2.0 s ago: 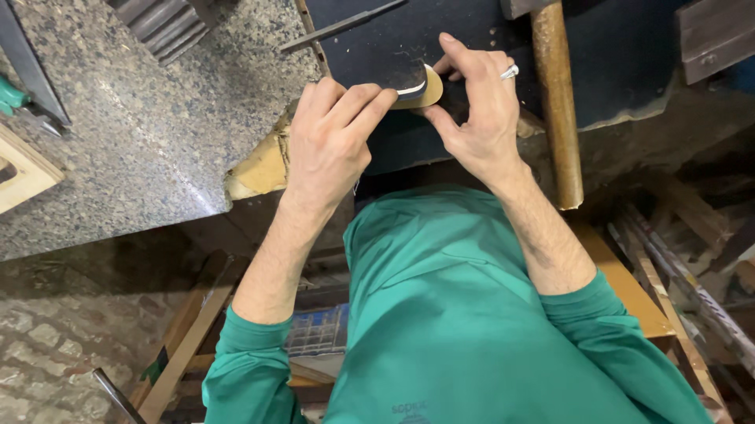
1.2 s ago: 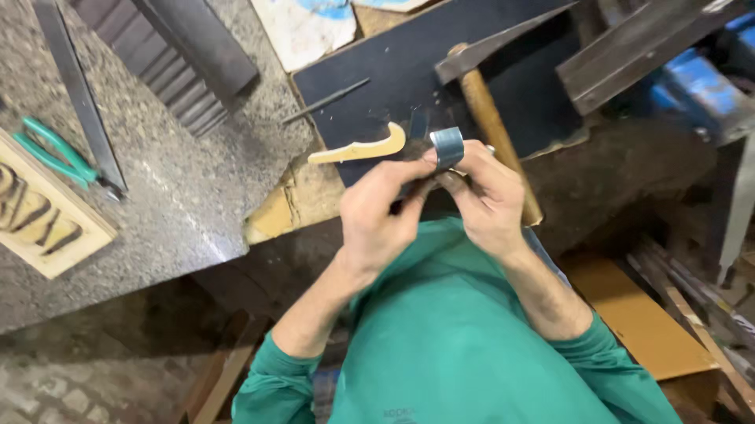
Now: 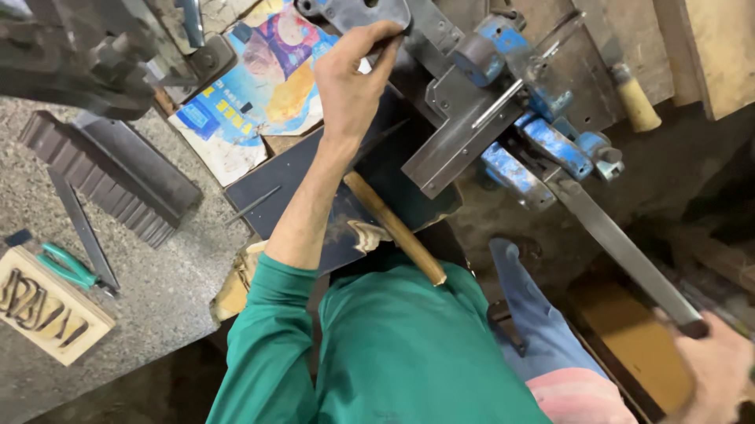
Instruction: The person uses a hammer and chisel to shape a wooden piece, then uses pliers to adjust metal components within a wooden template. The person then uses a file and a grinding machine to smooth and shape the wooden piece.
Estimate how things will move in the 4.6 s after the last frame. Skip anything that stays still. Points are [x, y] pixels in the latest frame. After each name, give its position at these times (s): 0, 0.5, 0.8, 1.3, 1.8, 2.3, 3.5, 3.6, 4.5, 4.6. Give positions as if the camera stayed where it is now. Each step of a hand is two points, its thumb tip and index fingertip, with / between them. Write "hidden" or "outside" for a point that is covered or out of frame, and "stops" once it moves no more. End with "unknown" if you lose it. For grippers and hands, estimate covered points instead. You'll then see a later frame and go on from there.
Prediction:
bent steel strip: [383, 41] [391, 34] [393, 43] [397, 61] [402, 83] [258, 233] [265, 241] [267, 240] [261, 244] [261, 242]
hook-shaped wooden piece: [252, 266] [252, 266] [252, 266] [252, 266] [252, 266] [252, 266] [285, 237] [285, 237] [274, 243] [273, 242]
long steel lever of the bending machine: [625, 253] [611, 243] [607, 242] [610, 247] [586, 242] stops
left hand: [394, 45]/[391, 29] [394, 38]/[395, 22] [391, 36]/[391, 25] [376, 44]/[399, 31] [372, 139]/[370, 123] [260, 297]/[242, 294] [255, 255]/[259, 241] [256, 255]/[263, 239] [261, 251]/[269, 234] [257, 252]/[270, 233]
right hand: [658, 314]/[685, 331] [642, 290]/[665, 304] [641, 295]/[655, 305] [638, 302]/[659, 309] [596, 264]/[607, 257] [279, 293]/[277, 287] [288, 243]/[281, 222] stops

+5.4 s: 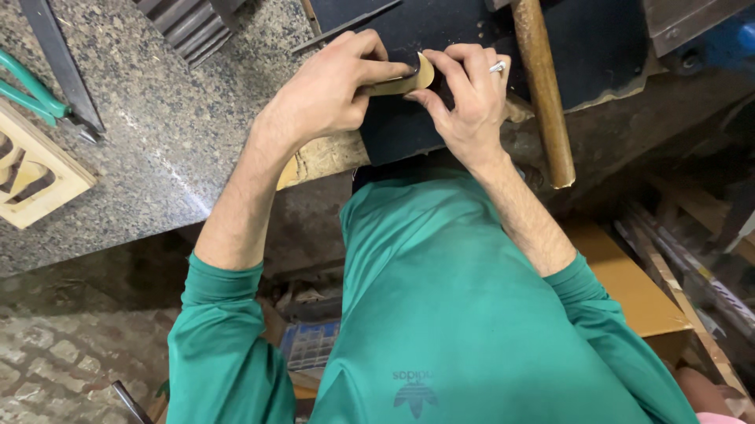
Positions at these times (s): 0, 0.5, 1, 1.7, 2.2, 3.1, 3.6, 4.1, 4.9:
bent steel strip: [389, 78] [491, 40] outside outside outside outside outside [521, 55] [369, 76]
hook-shaped wooden piece: [396, 86] [422, 84] [451, 82] [451, 82] [451, 82] hidden hidden hidden [376, 84]
long steel lever of the bending machine: outside outside [753, 228] [744, 208] [724, 217] [709, 210] outside outside outside
left hand: [363, 91]/[408, 66] [469, 81]/[491, 15] outside outside outside outside outside [443, 122]/[517, 38] [330, 96]/[352, 70]
right hand: [409, 93]/[430, 52] [703, 159]/[742, 150] [747, 290]/outside outside [743, 274]/outside [734, 273]/[748, 277] outside [520, 161]/[542, 134] [401, 99]/[412, 47]

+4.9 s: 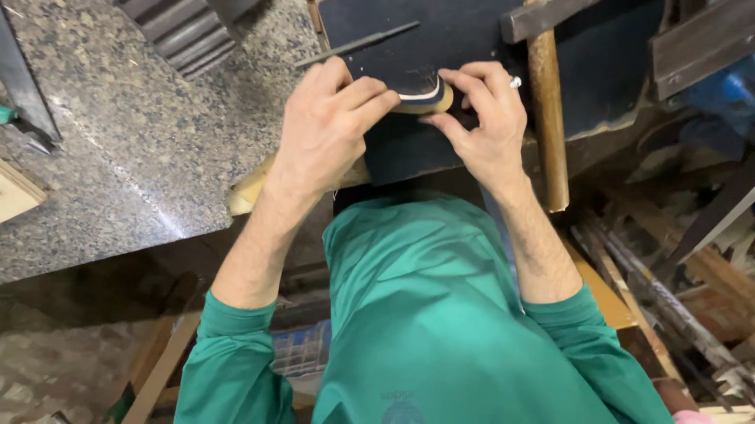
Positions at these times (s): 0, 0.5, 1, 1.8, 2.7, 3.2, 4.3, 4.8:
bent steel strip: [403, 100] [407, 99] [404, 99] [406, 95] [415, 98] outside outside hidden
hook-shaped wooden piece: [413, 110] [414, 107] [405, 108] [411, 105] [419, 94] stops
long steel lever of the bending machine: [735, 233] [735, 233] [735, 233] [735, 233] [735, 233] [705, 205] [691, 219] [692, 221]
left hand: [365, 118]/[393, 95] [358, 106]/[392, 90] [360, 104]/[388, 94] [370, 100]/[389, 88] [390, 104]/[420, 88] outside outside outside
right hand: [427, 121]/[447, 75] [424, 118]/[446, 73] [433, 118]/[439, 96] [426, 117]/[438, 93] [466, 152]/[505, 89] [678, 247]/[691, 258] [703, 284]/[718, 291] [692, 280]/[707, 288]

